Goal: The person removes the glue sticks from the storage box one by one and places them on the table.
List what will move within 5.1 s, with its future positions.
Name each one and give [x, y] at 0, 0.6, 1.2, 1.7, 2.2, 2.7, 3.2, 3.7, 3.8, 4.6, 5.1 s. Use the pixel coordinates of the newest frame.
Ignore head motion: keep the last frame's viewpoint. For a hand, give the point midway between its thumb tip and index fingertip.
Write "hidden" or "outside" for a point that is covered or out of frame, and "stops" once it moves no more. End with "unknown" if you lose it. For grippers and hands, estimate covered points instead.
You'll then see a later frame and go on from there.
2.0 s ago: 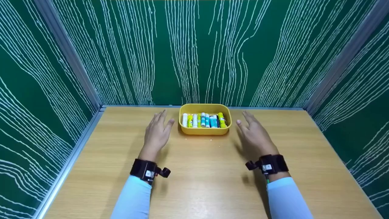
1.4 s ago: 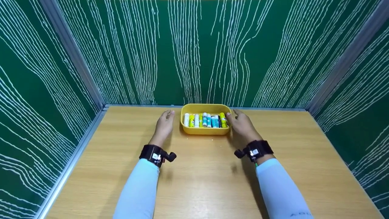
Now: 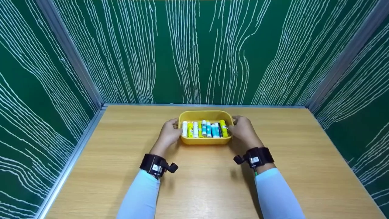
yellow plastic storage box: [205, 128] [207, 138] [207, 143] stops
teal and white glue stick: [213, 130] [213, 130] [213, 130] [213, 130] [213, 130] [213, 130] [213, 130] [213, 130] [213, 130] [217, 153] [217, 153]
left hand: [188, 123] [185, 124] [187, 129] stops
right hand: [238, 122] [239, 124] [240, 131] [240, 132] [240, 132] [240, 130] [238, 126] [225, 134] [222, 137] [220, 146] [220, 146]

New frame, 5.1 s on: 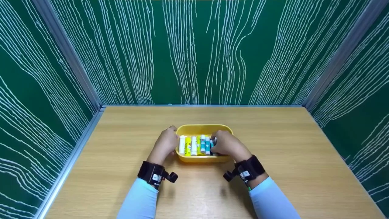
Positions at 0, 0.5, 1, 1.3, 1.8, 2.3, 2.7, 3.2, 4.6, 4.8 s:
teal and white glue stick: [212, 145] [213, 144] [216, 141] [220, 139] [228, 135] [237, 134] [240, 136] [237, 139] [235, 148] [235, 149]
right hand: [218, 145] [218, 141] [221, 137] [224, 134] [233, 129] [242, 128] [245, 130] [243, 136] [241, 140] [241, 136]

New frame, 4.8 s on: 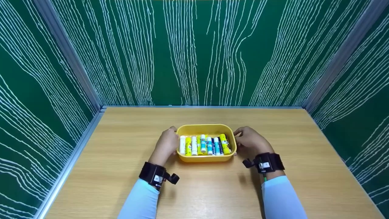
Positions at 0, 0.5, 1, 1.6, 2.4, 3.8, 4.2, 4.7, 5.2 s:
teal and white glue stick: [210, 146] [210, 146] [210, 146] [208, 146] [209, 144] [237, 134] [242, 137] [240, 142] [237, 145]
right hand: [241, 137] [234, 127] [216, 133] [214, 142] [215, 143] [243, 128] [247, 131] [245, 137] [242, 140]

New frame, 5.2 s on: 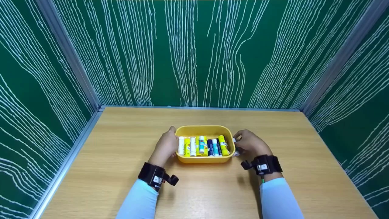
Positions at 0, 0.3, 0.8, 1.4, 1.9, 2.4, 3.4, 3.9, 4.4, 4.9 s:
teal and white glue stick: [202, 144] [202, 144] [202, 144] [202, 144] [202, 144] [202, 144] [202, 144] [202, 144] [205, 142] [214, 136]
right hand: [241, 141] [241, 141] [240, 141] [243, 133] [227, 127] [209, 135] [206, 140] [207, 141] [210, 138] [219, 130]

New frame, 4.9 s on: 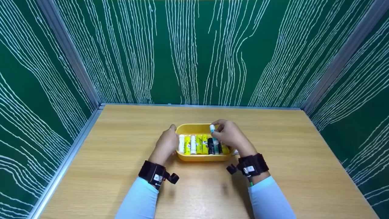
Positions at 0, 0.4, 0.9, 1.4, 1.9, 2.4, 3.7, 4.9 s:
teal and white glue stick: [214, 134] [225, 131] [236, 131] [242, 137] [240, 142] stops
right hand: [219, 128] [230, 125] [241, 125] [248, 131] [247, 137] [246, 139] [238, 127] [220, 142]

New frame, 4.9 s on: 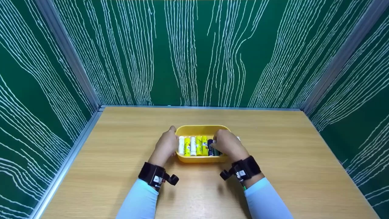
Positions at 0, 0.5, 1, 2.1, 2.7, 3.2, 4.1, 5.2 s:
teal and white glue stick: [215, 148] [215, 148] [214, 146] [215, 143] [227, 135] [243, 136] [244, 145] [244, 145]
right hand: [220, 143] [219, 144] [219, 145] [218, 139] [231, 128] [248, 129] [250, 139] [248, 130]

